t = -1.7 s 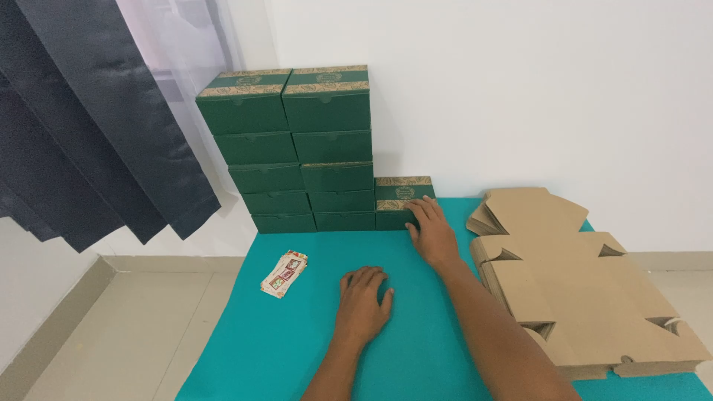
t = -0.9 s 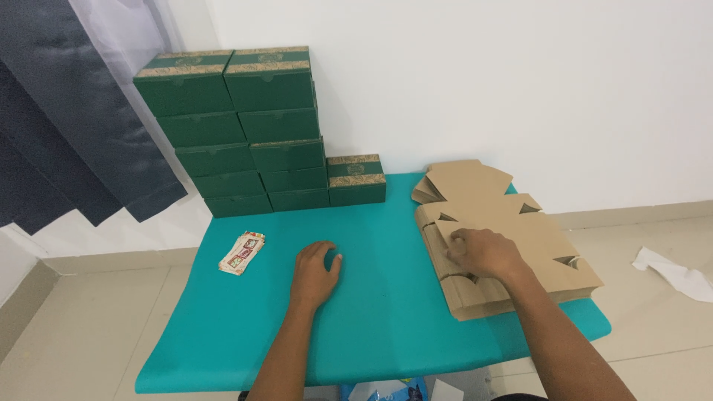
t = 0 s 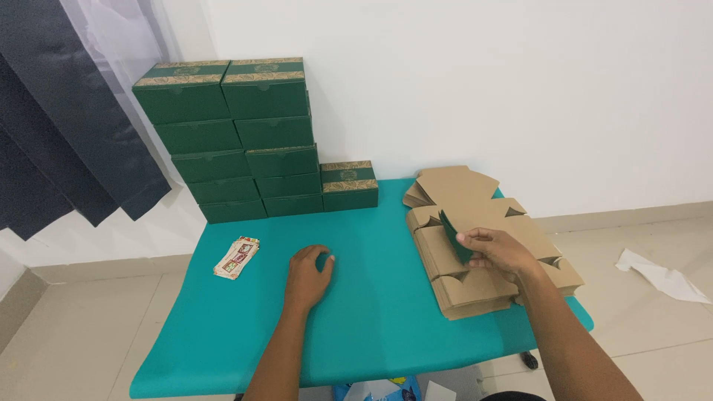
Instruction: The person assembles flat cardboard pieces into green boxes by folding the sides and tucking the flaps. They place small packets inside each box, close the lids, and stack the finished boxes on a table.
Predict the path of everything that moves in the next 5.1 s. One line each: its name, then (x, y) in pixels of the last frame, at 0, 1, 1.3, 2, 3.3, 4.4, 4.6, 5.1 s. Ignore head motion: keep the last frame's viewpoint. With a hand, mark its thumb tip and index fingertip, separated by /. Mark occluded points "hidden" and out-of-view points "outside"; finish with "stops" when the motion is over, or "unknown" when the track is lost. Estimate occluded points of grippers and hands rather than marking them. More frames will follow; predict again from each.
green cardboard box with brown inside: (490, 228) (492, 236) (492, 236) (491, 234) (501, 235) (504, 238) (495, 226) (388, 207)
left hand: (330, 257)/(328, 252) (331, 255)/(329, 251) (330, 255)/(328, 251) (329, 254)/(328, 251) (329, 254)/(328, 251) (330, 255)/(329, 252) (329, 256)/(328, 252) (286, 238)/(275, 228)
right hand: (457, 237)/(462, 239) (434, 257)/(451, 242) (426, 253)/(441, 224) (432, 233)/(436, 221) (471, 202)/(472, 216) (468, 244)/(457, 219) (494, 220)/(478, 192) (428, 235)/(402, 211)

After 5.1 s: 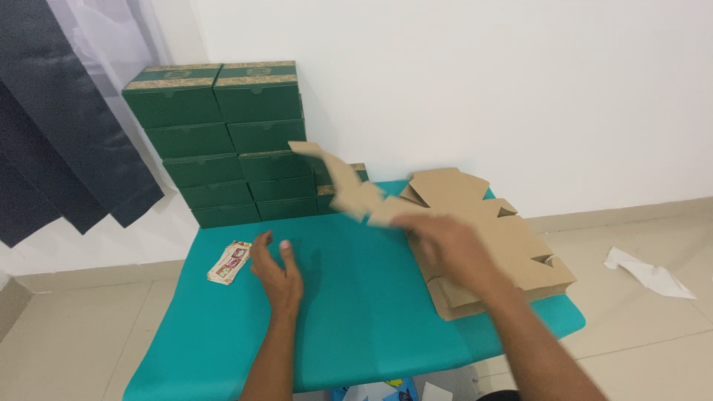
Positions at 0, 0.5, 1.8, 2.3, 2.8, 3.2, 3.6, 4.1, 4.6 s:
green cardboard box with brown inside: (384, 209) (331, 263) (323, 267) (326, 266) (333, 266) stops
left hand: (282, 242)/(270, 232) (247, 256)/(240, 241) (311, 285)/(312, 279) (318, 290)/(316, 286) (340, 283)/(340, 287) (334, 283)/(336, 277) (325, 293)/(333, 271) (331, 296)/(335, 288) (326, 292)/(330, 283)
right hand: (425, 237)/(399, 214) (359, 293)/(345, 288) (335, 275)/(328, 274) (336, 281)/(330, 277) (346, 269)/(339, 271) (388, 290)/(367, 265) (413, 307)/(389, 294) (410, 314)/(385, 296) (398, 334)/(381, 295)

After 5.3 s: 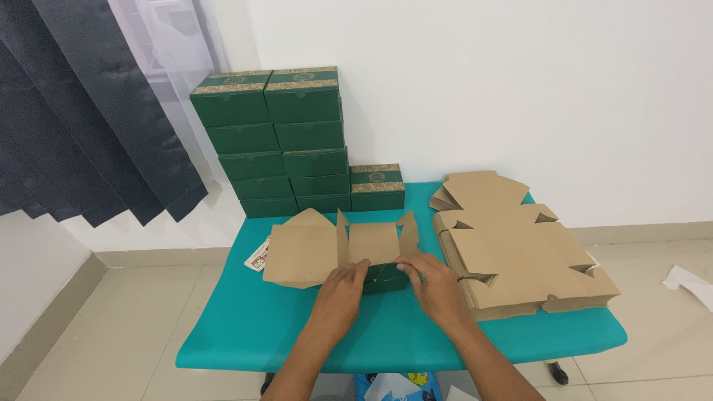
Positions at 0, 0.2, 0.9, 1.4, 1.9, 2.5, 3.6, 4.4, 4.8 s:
green cardboard box with brown inside: (372, 258) (369, 257) (367, 257) (368, 256) (376, 258) (339, 267) (365, 258) stops
left hand: (353, 286)/(367, 262) (355, 281)/(365, 261) (363, 273)/(371, 267) (381, 294)/(381, 268) (363, 293)/(353, 273) (333, 303)/(339, 296) (329, 275)/(332, 242) (330, 269)/(330, 273) (338, 274)/(336, 277)
right hand: (401, 269)/(397, 260) (402, 260)/(396, 253) (391, 277)/(384, 271) (385, 284)/(385, 265) (428, 259)/(428, 240) (409, 279)/(396, 277) (383, 291)/(384, 287) (361, 270)/(363, 271) (363, 274)/(355, 272)

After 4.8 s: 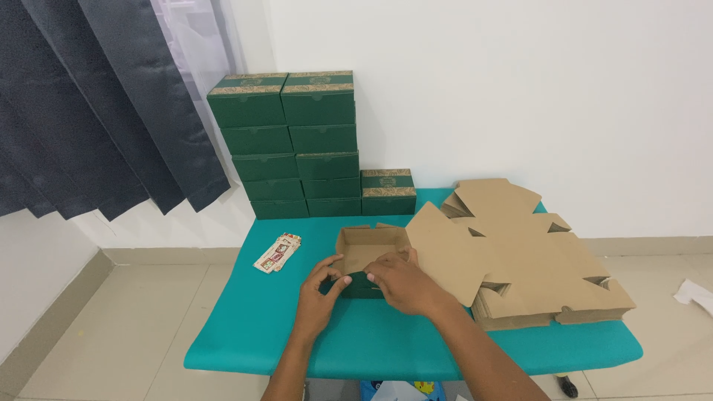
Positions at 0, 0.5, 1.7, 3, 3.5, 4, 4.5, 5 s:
left hand: (348, 278)/(346, 281) (359, 286)/(362, 270) (364, 290)/(366, 272) (371, 285)/(369, 273) (391, 308)/(389, 288) (336, 246)/(335, 237) stops
right hand: (372, 279)/(365, 277) (412, 285)/(404, 277) (401, 278)/(396, 269) (386, 276)/(382, 269) (399, 278)/(394, 272) (406, 274)/(395, 265) (402, 268)/(397, 261) (410, 270)/(402, 254)

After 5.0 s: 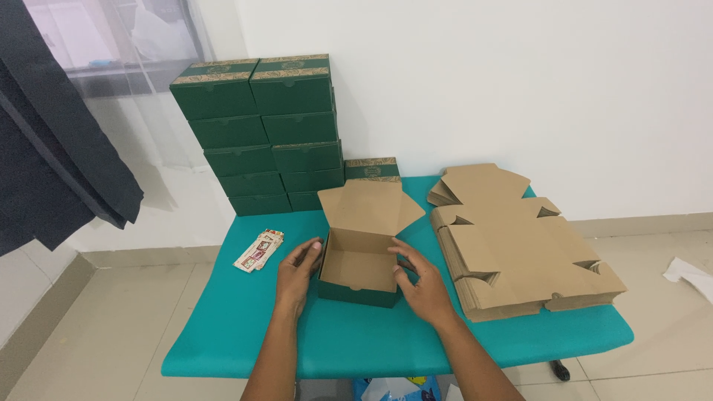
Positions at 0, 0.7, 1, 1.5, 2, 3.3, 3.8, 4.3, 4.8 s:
green cardboard box with brown inside: (360, 266) (359, 268) (358, 265) (369, 269) stops
left hand: (321, 242)/(320, 237) (330, 248)/(326, 236) (326, 241)/(326, 232) (334, 243)/(331, 231) (337, 243)/(332, 230) (349, 253)/(331, 236) (248, 260)/(237, 245) (244, 250)/(240, 243) (244, 250)/(240, 242)
right hand: (396, 265)/(387, 248) (393, 265)/(387, 246) (391, 262)/(399, 235) (402, 268)/(413, 225) (402, 265)/(412, 222) (401, 245)/(409, 228) stops

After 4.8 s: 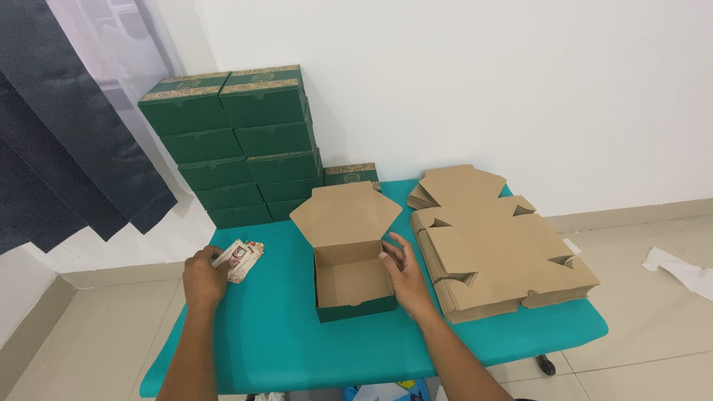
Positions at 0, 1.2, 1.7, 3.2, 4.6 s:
small printed packet: (232, 257) (344, 243) (338, 252) (363, 281) (364, 283)
left hand: (226, 263)/(222, 255) (338, 240)/(347, 222) (329, 246)/(335, 227) (343, 264)/(347, 251) (312, 267)/(317, 242)
right hand: (380, 252)/(389, 234) (382, 252)/(390, 235) (382, 252)/(390, 235) (382, 253)/(390, 235) (397, 252)/(396, 247)

